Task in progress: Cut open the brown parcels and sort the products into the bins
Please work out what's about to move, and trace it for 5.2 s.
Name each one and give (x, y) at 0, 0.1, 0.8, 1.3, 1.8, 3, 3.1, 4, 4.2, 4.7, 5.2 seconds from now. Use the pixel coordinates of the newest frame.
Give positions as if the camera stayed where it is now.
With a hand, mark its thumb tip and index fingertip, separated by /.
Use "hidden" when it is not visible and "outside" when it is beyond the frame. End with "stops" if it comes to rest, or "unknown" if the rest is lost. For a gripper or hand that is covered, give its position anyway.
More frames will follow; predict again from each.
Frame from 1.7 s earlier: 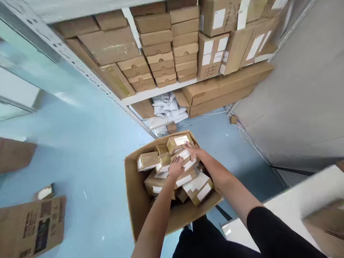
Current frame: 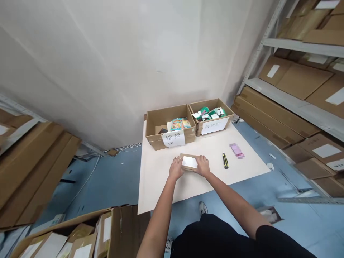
small brown cardboard parcel: (189, 163) (195, 162) (196, 162) (197, 162) (197, 162) (202, 160) (203, 160) (201, 159) (201, 159) (201, 159) (205, 159)
yellow and black utility knife: (225, 161) (225, 161) (225, 157) (204, 152) (197, 157) (212, 150) (217, 150) (221, 160) (224, 165) (213, 152) (218, 158)
left hand: (182, 172)/(183, 158) (187, 169)/(187, 157) (194, 168)/(191, 156) (197, 170)/(193, 157) (198, 170)/(195, 157) (204, 165)/(199, 161) (204, 165)/(201, 158) (203, 166)/(202, 158) (203, 166)/(203, 159) (199, 165)/(192, 160) (202, 165)/(207, 156)
right hand: (195, 171)/(195, 157) (199, 172)/(200, 159) (225, 160)/(229, 155) (205, 157)/(205, 149) (198, 163)/(195, 154) (210, 153)/(212, 147) (215, 151)/(215, 149) (215, 156)/(219, 160) (219, 161)/(223, 164) (206, 156)/(210, 154) (213, 161)/(217, 158)

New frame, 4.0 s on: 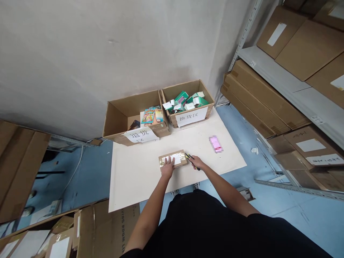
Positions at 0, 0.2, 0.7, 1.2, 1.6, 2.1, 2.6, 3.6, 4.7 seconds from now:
small brown cardboard parcel: (173, 160) (173, 160) (172, 160) (177, 161) (175, 161) (175, 161) (175, 161) (160, 164) (144, 172)
yellow and black utility knife: (192, 161) (195, 167) (186, 152) (190, 159) (187, 148) (192, 158) (201, 161) (179, 166) (146, 180)
left hand: (173, 167)/(175, 158) (174, 168)/(175, 159) (169, 168)/(163, 161) (173, 167)/(179, 156) (177, 168)/(175, 160) (177, 166)/(175, 160) (177, 167)/(175, 160) (155, 171)/(151, 162) (142, 184)/(140, 164)
right hand: (187, 158)/(191, 161) (190, 163)/(194, 166) (178, 156)/(184, 153) (185, 162)/(190, 158) (185, 148)/(188, 147) (189, 155)/(192, 159) (197, 157)/(198, 161) (177, 160)/(179, 164) (147, 172)/(150, 175)

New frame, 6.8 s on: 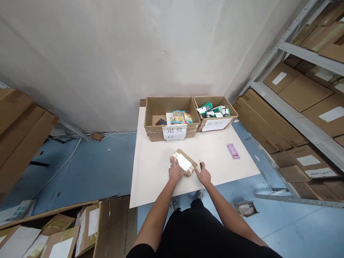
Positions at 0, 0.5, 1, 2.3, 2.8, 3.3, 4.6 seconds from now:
small brown cardboard parcel: (183, 163) (187, 164) (186, 163) (186, 164) (187, 163) (190, 166) (188, 167)
yellow and black utility knife: (201, 166) (202, 162) (205, 168) (208, 173) (204, 166) (201, 160) (208, 175)
left hand: (186, 172)/(178, 159) (187, 171)/(184, 162) (185, 169)/(184, 160) (186, 171)/(185, 160) (181, 167)/(179, 158) (187, 171)/(192, 162) (187, 174)/(187, 166)
right hand: (197, 169)/(202, 163) (200, 159)/(201, 159) (201, 161)/(204, 167) (202, 167)/(206, 173) unknown

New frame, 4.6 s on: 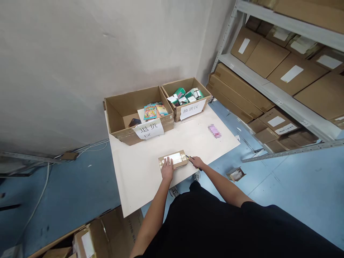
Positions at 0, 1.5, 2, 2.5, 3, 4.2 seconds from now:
small brown cardboard parcel: (173, 161) (179, 156) (177, 156) (179, 156) (178, 159) (168, 162)
yellow and black utility knife: (194, 162) (202, 148) stops
green and white product box: hidden hidden (182, 154) (182, 154) (182, 154) (175, 164)
white packing wrap: hidden (177, 156) (177, 156) (177, 156) (177, 156) (168, 164)
left hand: (173, 168)/(172, 159) (172, 159)/(174, 164) (170, 162)/(163, 159) (175, 165)/(179, 164) (184, 172)/(182, 171) (169, 176)/(169, 175)
right hand: (187, 157)/(192, 164) (177, 150)/(179, 141) (184, 152)/(181, 143) (187, 153)/(182, 150) (180, 147)/(176, 140) (167, 156)/(170, 156)

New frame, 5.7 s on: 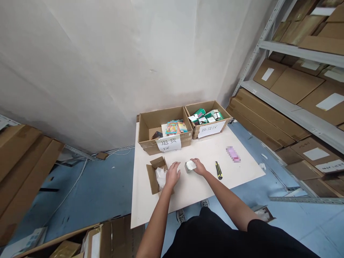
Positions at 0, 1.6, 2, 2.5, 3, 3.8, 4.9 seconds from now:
pink tumbler: hidden (188, 166) (196, 149) (194, 143) (196, 138) (196, 139) (194, 158)
left hand: (178, 171)/(180, 162) (190, 174)/(187, 162) (193, 172)/(184, 156) (200, 139)/(186, 123) (200, 132)/(184, 117) (203, 132)/(182, 117) (195, 154)/(191, 146)
right hand: (194, 169)/(190, 160) (190, 170)/(189, 165) (197, 143)/(201, 139) (200, 146)/(196, 129) (200, 152)/(200, 127) (199, 152)/(204, 128) unknown

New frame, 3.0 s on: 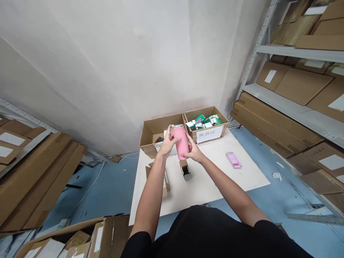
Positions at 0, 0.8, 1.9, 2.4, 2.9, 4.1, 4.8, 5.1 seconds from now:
green and white product box: (186, 171) (186, 171) hidden (186, 172) (186, 171) (188, 171) (195, 144) (199, 117)
pink tumbler: (181, 143) (183, 143) (186, 162) (183, 167) (186, 171) hidden hidden hidden
left hand: (181, 137)/(170, 123) (184, 136)/(169, 123) (186, 157)/(183, 150) (182, 166)/(182, 158) (182, 170)/(180, 166) (185, 175)/(186, 170) (193, 147)/(190, 141) (199, 119)/(194, 113)

